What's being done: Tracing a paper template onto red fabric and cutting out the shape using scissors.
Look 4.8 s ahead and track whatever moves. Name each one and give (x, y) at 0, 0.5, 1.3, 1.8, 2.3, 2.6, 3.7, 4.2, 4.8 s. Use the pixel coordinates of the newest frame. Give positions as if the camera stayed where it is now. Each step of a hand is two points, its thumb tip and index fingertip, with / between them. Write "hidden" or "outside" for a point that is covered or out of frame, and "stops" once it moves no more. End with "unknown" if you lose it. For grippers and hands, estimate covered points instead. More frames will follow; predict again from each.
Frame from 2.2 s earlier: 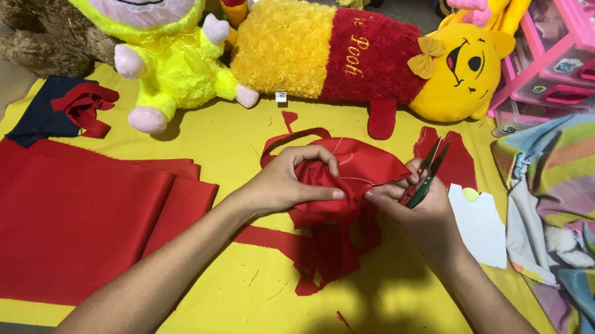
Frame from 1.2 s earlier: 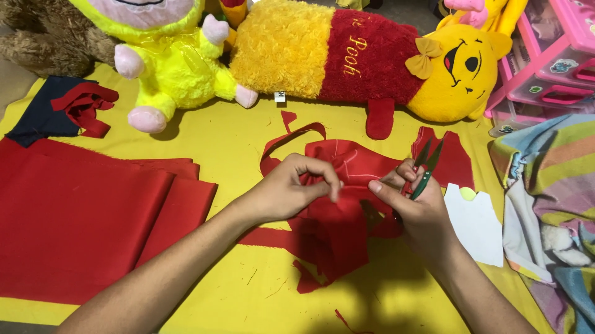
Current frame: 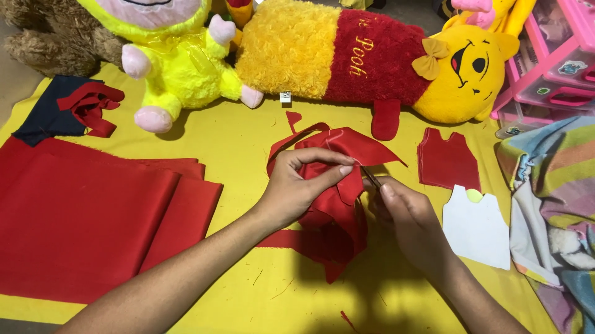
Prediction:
red fabric piece with chalk outline: (338, 190) (338, 194) (339, 198) (338, 198) (337, 202) (337, 202) (339, 207) stops
green-handled thread scissors: (374, 181) (371, 181) (374, 181) (373, 181) (371, 183) (370, 183) (365, 188) stops
left hand: (351, 171)/(354, 158) (355, 173)/(354, 147) (355, 180)/(355, 140) (355, 181)/(356, 140) (356, 185)/(360, 146) (352, 185)/(358, 145) (353, 195)/(365, 156) (353, 199)/(367, 162) (352, 200)/(369, 166)
right hand: (385, 185)/(362, 198) (377, 189)/(363, 170) (376, 190)/(371, 171) (373, 190)/(370, 169) (375, 193)/(371, 178) (375, 194)/(371, 180) (370, 201)/(362, 195) (370, 203)/(362, 202) (371, 206)/(365, 209)

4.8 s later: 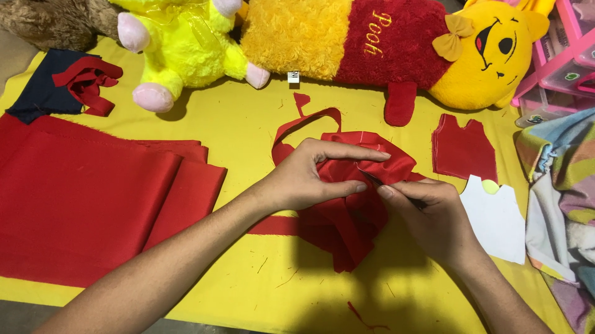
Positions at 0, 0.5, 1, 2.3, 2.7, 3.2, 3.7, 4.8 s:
red fabric piece with chalk outline: (351, 199) (348, 200) (352, 195) (352, 195) (354, 194) (353, 197) (353, 199) (347, 170)
green-handled thread scissors: (377, 180) (377, 178) (378, 177) (374, 182) (373, 180) (372, 181) (374, 180) (370, 149)
left hand: (365, 189)/(385, 153) (367, 192)/(388, 150) (358, 186)/(379, 138) (356, 192)/(384, 144) (357, 191)/(385, 142) (357, 193)/(385, 143) (361, 193)/(387, 140) (354, 142)/(349, 108)
right hand: (382, 196)/(374, 198) (380, 188)/(370, 186) (385, 190)/(377, 188) (385, 195)/(375, 186) (385, 194)/(373, 185) (382, 194)/(373, 183) (380, 192)/(372, 177) (377, 159)/(363, 149)

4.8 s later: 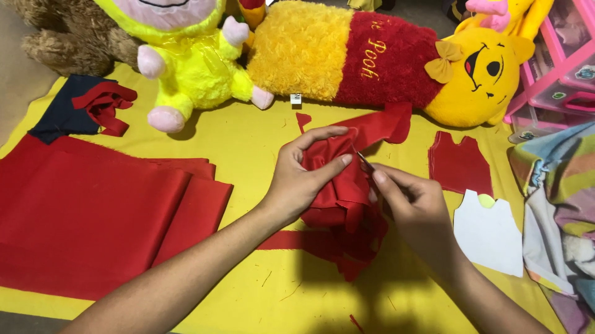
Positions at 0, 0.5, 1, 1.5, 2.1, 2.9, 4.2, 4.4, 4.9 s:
red fabric piece with chalk outline: (346, 186) (347, 189) (349, 194) (349, 196) (349, 197) (343, 184) (349, 191) (349, 192) (347, 199)
green-handled thread scissors: (368, 166) (366, 173) (369, 175) (369, 176) (369, 176) (401, 192) (397, 183) (400, 185) (393, 183)
left hand: (352, 160)/(347, 128) (356, 164)/(346, 130) (361, 171)/(355, 134) (361, 174)/(356, 135) (365, 177)/(360, 136) (343, 155)/(339, 117) (346, 162)/(326, 95) (327, 134)/(318, 92) (350, 182)/(348, 107)
right hand: (374, 175)/(361, 165) (377, 182)/(364, 164) (377, 182)/(362, 169) (375, 181)/(358, 166) (374, 182)/(358, 171) (408, 177)/(375, 175) (354, 195)/(363, 186) (364, 202)/(372, 205) (360, 204)/(360, 196)

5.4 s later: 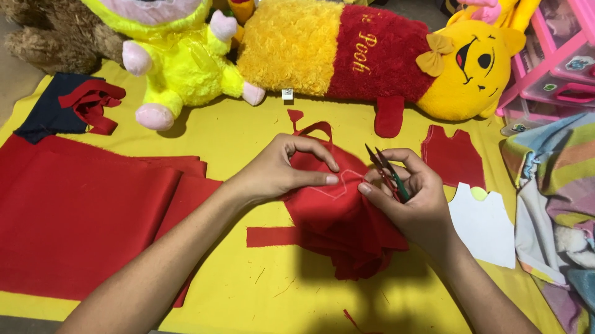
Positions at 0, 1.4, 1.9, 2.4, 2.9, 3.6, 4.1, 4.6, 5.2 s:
green-handled thread scissors: (390, 176) (366, 173) (366, 172) (364, 173) (363, 175) stops
left hand: (336, 183)/(340, 165) (338, 174)/(342, 151) (336, 173)/(341, 149) (336, 176)/(344, 152) (335, 178)/(344, 153) (336, 181)/(348, 157) stops
right hand: (362, 192)/(375, 158) (369, 180)/(360, 166) (368, 180)/(360, 162) (367, 182)/(358, 167) (365, 184)/(358, 168) (364, 185)/(357, 171) stops

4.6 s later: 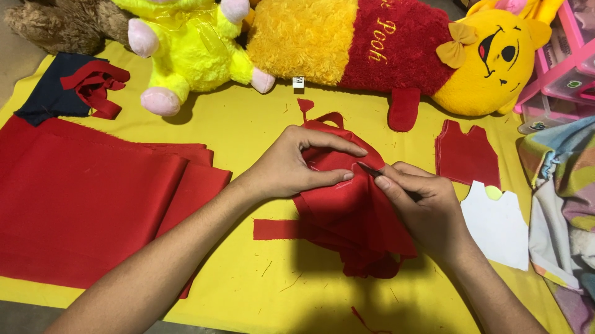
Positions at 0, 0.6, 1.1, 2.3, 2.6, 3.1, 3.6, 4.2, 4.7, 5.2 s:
red fabric piece with chalk outline: (350, 199) (349, 200) (349, 202) (341, 187) (341, 140) (385, 154) (364, 168) (360, 172) (373, 174) (347, 131)
green-handled thread scissors: (375, 173) (376, 173) (374, 176) (428, 191) (427, 231) (452, 157) (420, 181) (423, 162) (432, 162) (387, 162)
left hand: (352, 177)/(367, 152) (352, 177)/(366, 152) (351, 183)/(367, 158) (343, 146)/(355, 116) (314, 113)/(312, 72) (379, 227)/(404, 152) (379, 195)/(357, 96) (354, 166)/(343, 115) (353, 184)/(381, 186) (351, 143)/(339, 103)
right hand: (377, 182)/(369, 165) (378, 182)/(369, 168) (377, 184)/(367, 170) (391, 189)/(393, 169) (395, 215)/(387, 214) (420, 146)/(420, 127) (381, 178)/(393, 143) (411, 159)/(417, 147) (401, 162)/(406, 150) (395, 170)/(374, 178)

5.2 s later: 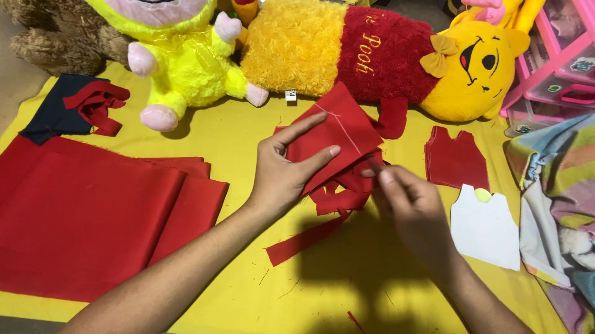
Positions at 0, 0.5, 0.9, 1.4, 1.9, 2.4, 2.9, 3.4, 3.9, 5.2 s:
left hand: (338, 152)/(326, 115) (348, 162)/(334, 120) (349, 165)/(338, 121) stops
right hand: (383, 176)/(364, 184) (377, 170)/(374, 212) (376, 173)/(373, 210) (373, 171)/(363, 206) (378, 178)/(361, 170) (377, 180)/(367, 167) (378, 179)/(367, 168) (377, 180)/(365, 171) (375, 179)/(362, 170) (380, 177)/(360, 182)

